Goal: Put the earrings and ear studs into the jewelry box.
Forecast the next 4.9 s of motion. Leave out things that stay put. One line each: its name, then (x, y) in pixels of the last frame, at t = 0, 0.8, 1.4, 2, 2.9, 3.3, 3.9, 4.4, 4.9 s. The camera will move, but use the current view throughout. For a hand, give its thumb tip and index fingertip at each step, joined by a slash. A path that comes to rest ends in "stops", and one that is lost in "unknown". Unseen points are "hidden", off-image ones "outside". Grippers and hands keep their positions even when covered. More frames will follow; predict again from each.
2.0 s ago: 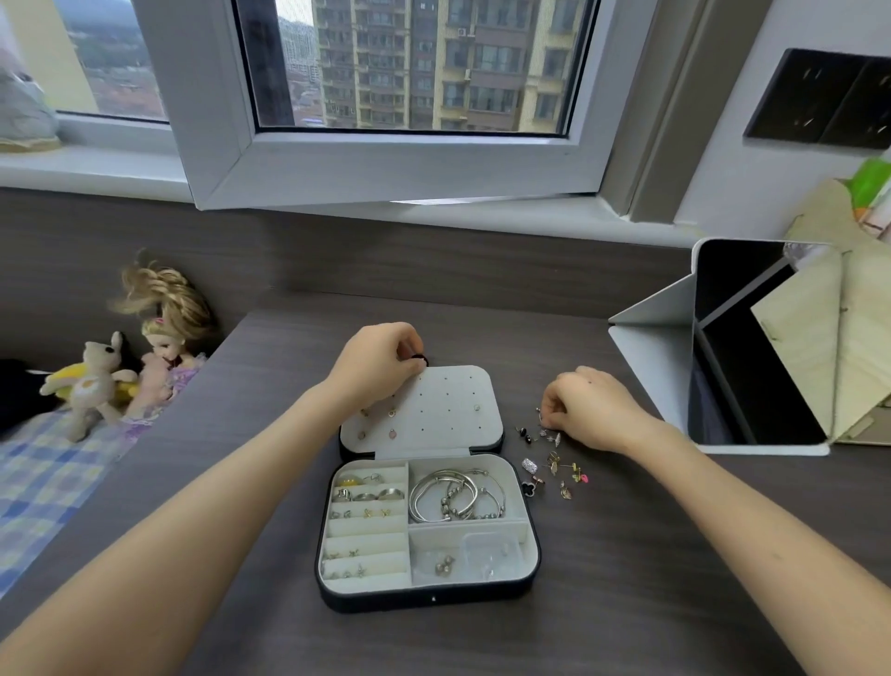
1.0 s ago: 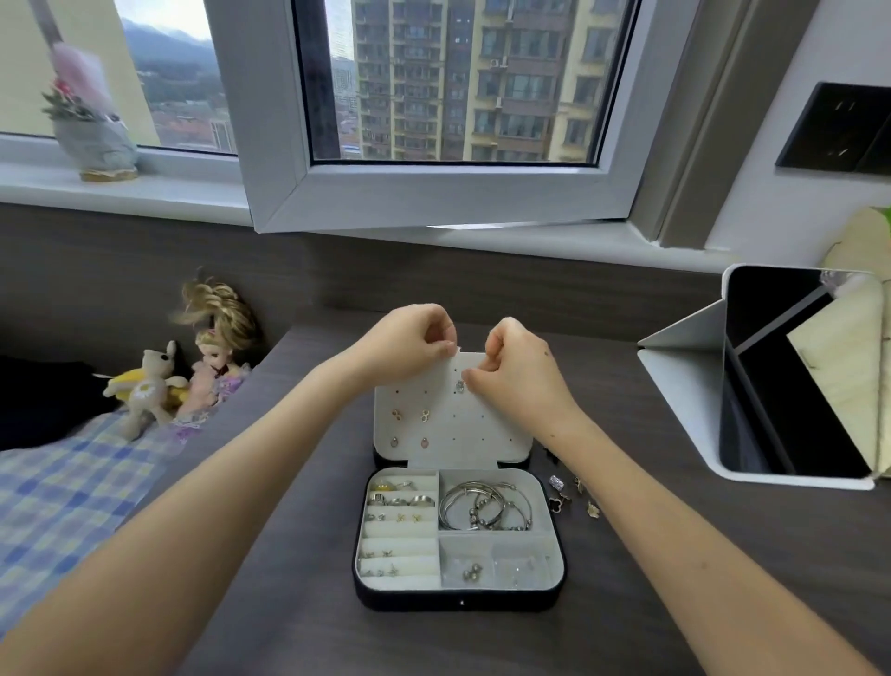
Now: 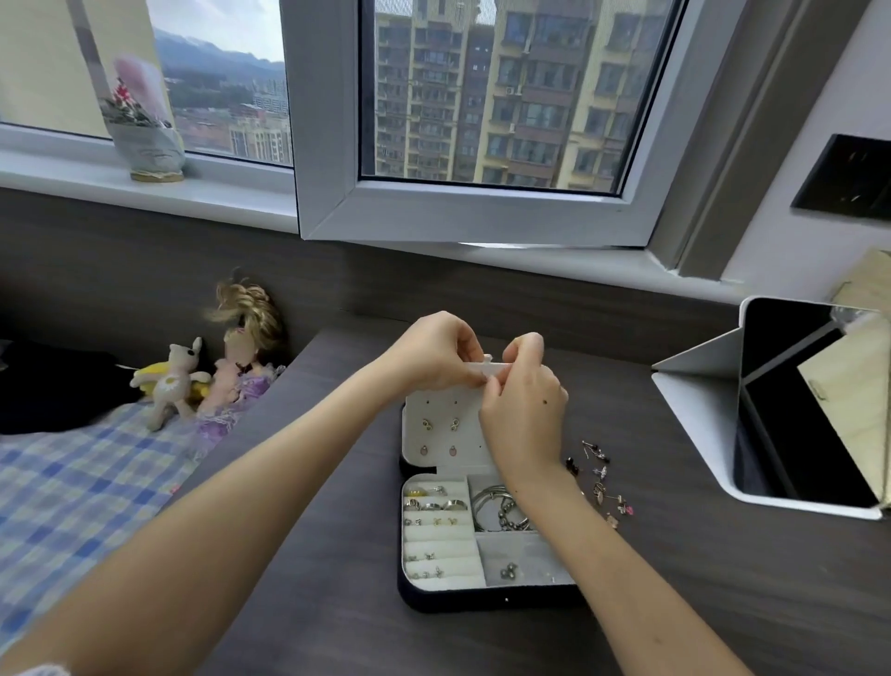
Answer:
right hand: (503, 365)/(507, 354) (489, 376)/(497, 360) (484, 371)/(494, 363) (592, 443)/(592, 449) (596, 437)/(600, 446) (604, 435)/(593, 433) (580, 440)/(583, 441) (586, 436)/(580, 440) (573, 450)/(583, 448)

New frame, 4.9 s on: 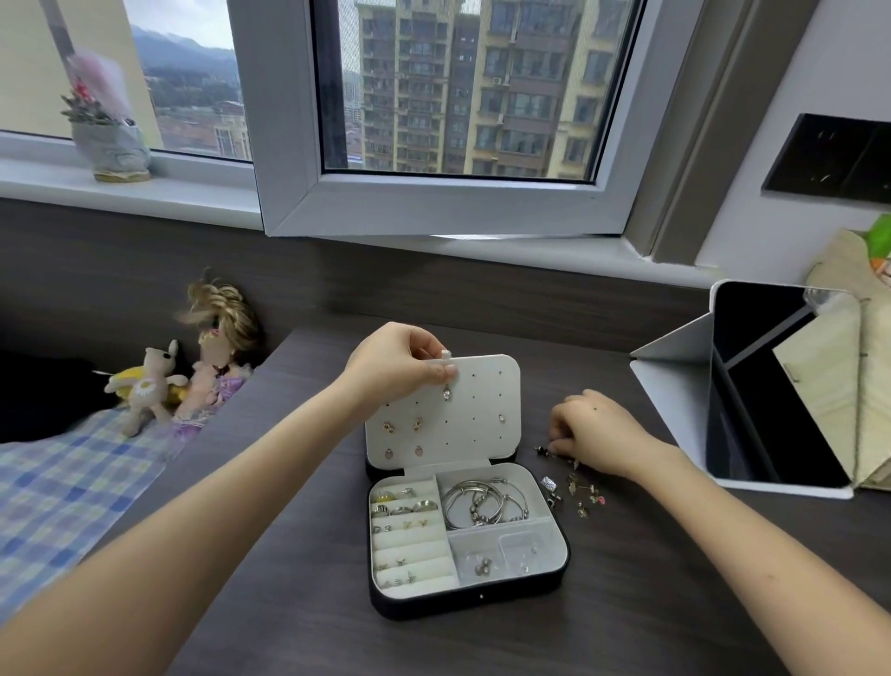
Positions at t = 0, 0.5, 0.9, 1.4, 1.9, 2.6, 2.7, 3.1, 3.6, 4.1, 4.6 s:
silver drop earring: (572, 455) (572, 455) (572, 455) (572, 455) (573, 455) (574, 463) (575, 463) (505, 389) (463, 394) (482, 402) hidden
left hand: (458, 366)/(450, 370) (458, 365)/(451, 370) (457, 366)/(448, 370) (458, 366)/(449, 368) (456, 365)/(446, 369) (455, 364)/(445, 368) (454, 364)/(445, 367) (474, 368)/(479, 347) (470, 383)/(464, 383) (436, 359)/(454, 350) (459, 373)/(449, 361)
right hand: (547, 441)/(557, 439) (557, 430)/(562, 430) (563, 415)/(562, 419) (565, 424)/(562, 423) (564, 429)/(580, 436) (563, 439)/(565, 437) (563, 444)/(565, 435) (493, 396)/(499, 380) (464, 372)/(466, 386) (494, 379)/(492, 399) (497, 374)/(496, 393)

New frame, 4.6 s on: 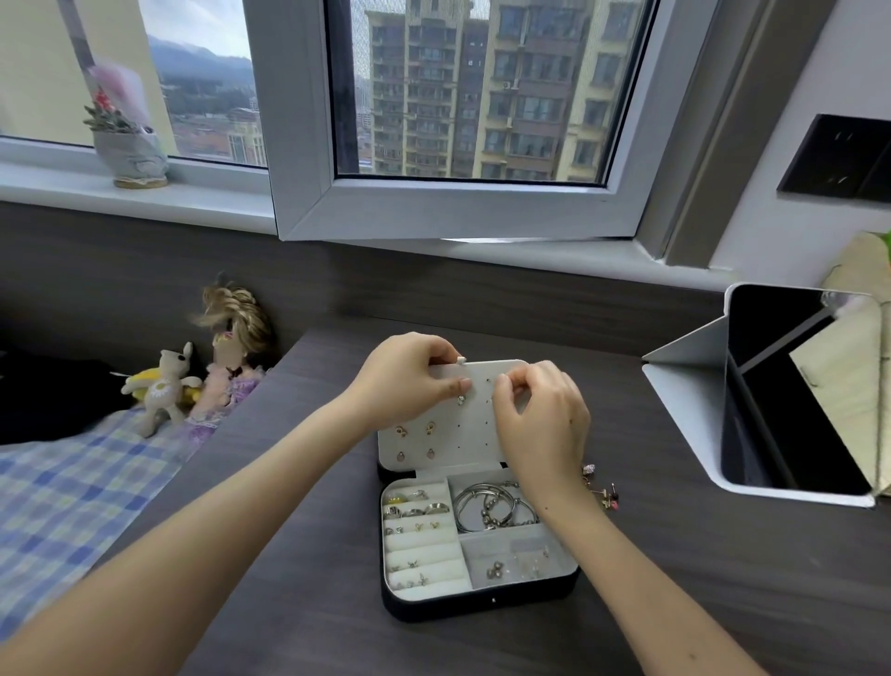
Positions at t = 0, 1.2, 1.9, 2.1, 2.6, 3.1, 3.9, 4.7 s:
white square ear stud: hidden (590, 471) (423, 383) (421, 383) (418, 392) (428, 387) (402, 398) (406, 461)
left hand: (470, 376)/(460, 364) (457, 367)/(457, 360) (423, 373)/(439, 381) (423, 379)/(429, 393) (421, 385)/(431, 395) (424, 376)/(429, 389) (379, 362)/(388, 367) (417, 421)/(422, 437)
right hand: (508, 377)/(508, 396) (582, 463)/(577, 455) (423, 384)/(418, 376) (421, 381)/(425, 371) (414, 391)/(414, 391) (425, 394)/(422, 393) (402, 393)/(398, 390) (402, 446)/(439, 443)

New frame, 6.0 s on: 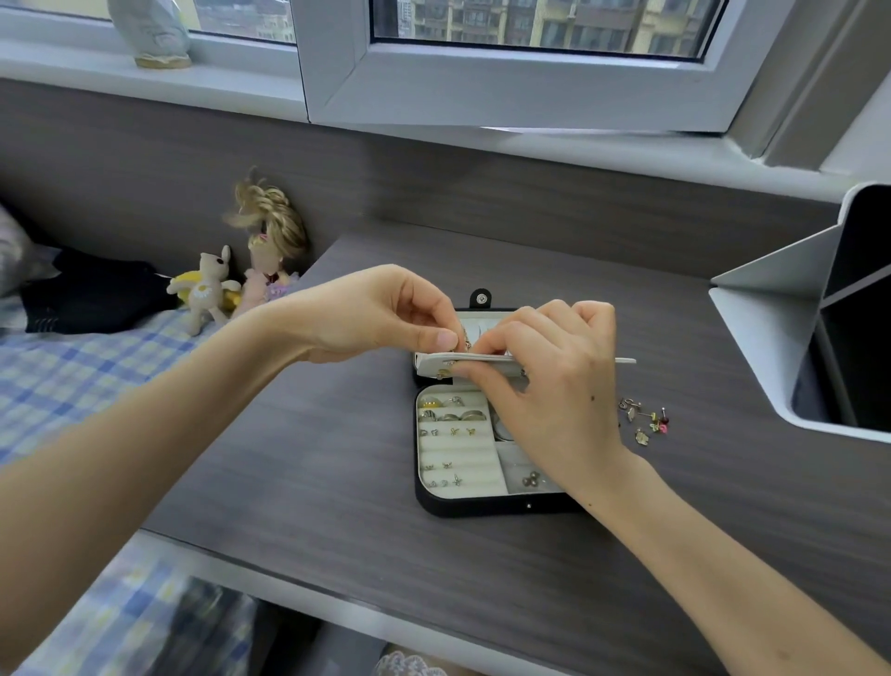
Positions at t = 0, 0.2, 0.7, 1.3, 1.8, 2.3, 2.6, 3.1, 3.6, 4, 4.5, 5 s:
black jewelry box with white earring panel: (508, 411) (509, 410) (507, 411) (507, 409) (515, 396) (511, 393) (515, 394) (515, 394) (515, 394) (513, 394) stops
white square ear stud: (448, 367) (449, 363) (445, 369) (448, 343) (452, 355) stops
white square ear stud: (605, 405) (605, 405) (605, 405) (605, 405) (605, 405) (603, 406) (567, 293) (471, 271) (491, 272) (482, 299) stops
left hand: (460, 349)/(462, 354) (462, 345)/(464, 350) (457, 347)/(461, 350) (460, 317)/(468, 336) (444, 297)/(454, 285) (447, 274)/(451, 254) (470, 277)/(480, 265) (475, 270)/(478, 276) (460, 258)/(463, 264) (470, 272)/(475, 274) (464, 281)/(473, 279) (471, 289)/(482, 289)
right hand: (453, 337)/(488, 351) (451, 332)/(489, 349) (451, 334)/(484, 349) (452, 317)/(485, 330) (614, 288)/(605, 298) (588, 387)/(597, 388) (560, 299)/(559, 294) (470, 272)/(466, 268) (492, 272)/(486, 270) (488, 291)/(486, 296) (481, 290)/(500, 291) (483, 291)/(502, 266)

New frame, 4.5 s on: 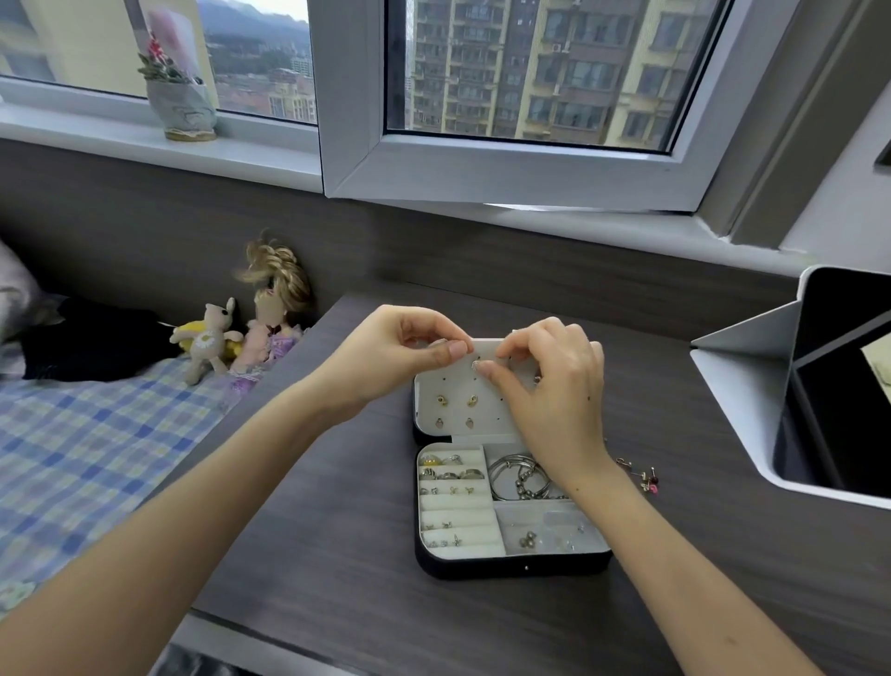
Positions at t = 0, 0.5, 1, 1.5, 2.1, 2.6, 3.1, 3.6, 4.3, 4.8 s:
black jewelry box with white earring panel: (507, 456) (508, 460) (511, 473) (511, 474) (513, 473) (512, 473) (513, 473) (514, 470) (512, 454) (514, 459)
white square ear stud: (476, 364) (478, 366) (490, 419) (490, 427) (491, 424) (491, 412) (490, 414) (485, 385) (469, 346) (469, 346)
black and gold ear stud: hidden hidden hidden hidden hidden hidden hidden hidden (605, 482) (617, 425)
left hand: (465, 347)/(473, 345) (472, 356)/(481, 355) (487, 398)/(495, 404) (492, 415)/(497, 420) (498, 412)/(506, 413) (498, 403)/(507, 403) (493, 400)/(497, 409) (482, 362)/(497, 371) (449, 349)/(451, 320) (467, 365)/(471, 355)
right hand: (481, 356)/(498, 356) (483, 357)/(499, 334) (493, 397)/(508, 402) (494, 402)/(512, 407) (494, 403)/(513, 407) (496, 393)/(510, 399) (495, 394)/(510, 400) (485, 373)/(499, 370) (591, 468)/(581, 450) (611, 427)/(606, 423)

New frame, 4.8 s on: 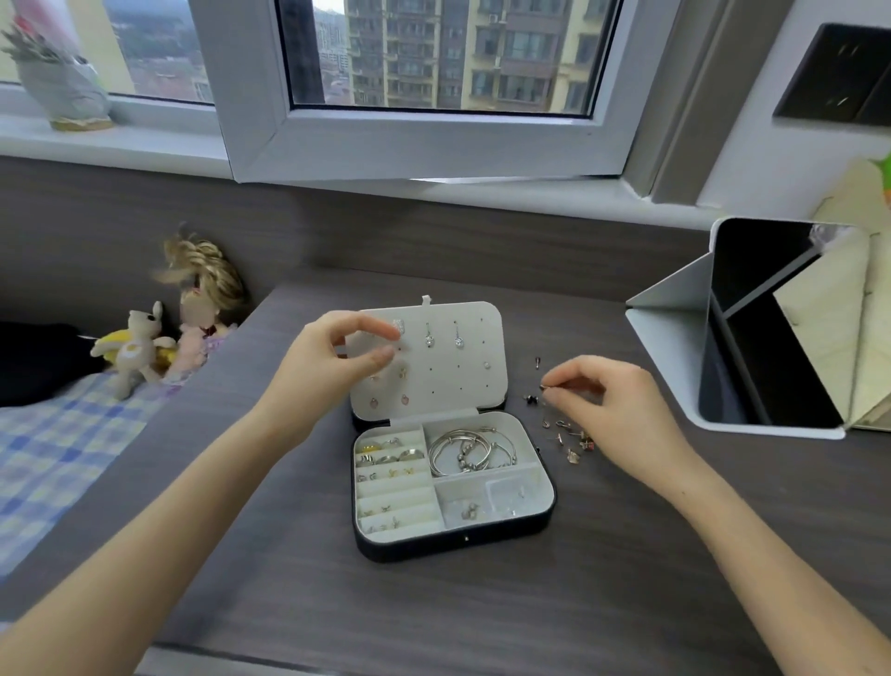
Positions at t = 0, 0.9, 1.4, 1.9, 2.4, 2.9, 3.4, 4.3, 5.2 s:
black and gold ear stud: (543, 389) (393, 354) (384, 399) (387, 396) (389, 384) (386, 376) (397, 377) (372, 373) (376, 405)
left hand: (396, 346)/(400, 335) (397, 357)/(396, 372) (395, 396)/(393, 396) (401, 390)/(400, 396) (403, 377)/(402, 388) (399, 368)/(392, 388) (393, 352)/(383, 374) (336, 345)/(351, 351) (356, 381)/(362, 385)
right hand: (544, 392)/(539, 389) (388, 365)/(387, 347) (385, 399)/(395, 400) (391, 398)/(394, 398) (391, 377)/(395, 383) (390, 368)/(393, 375) (395, 371)/(397, 378) (379, 356)/(390, 368) (376, 378)/(412, 364)

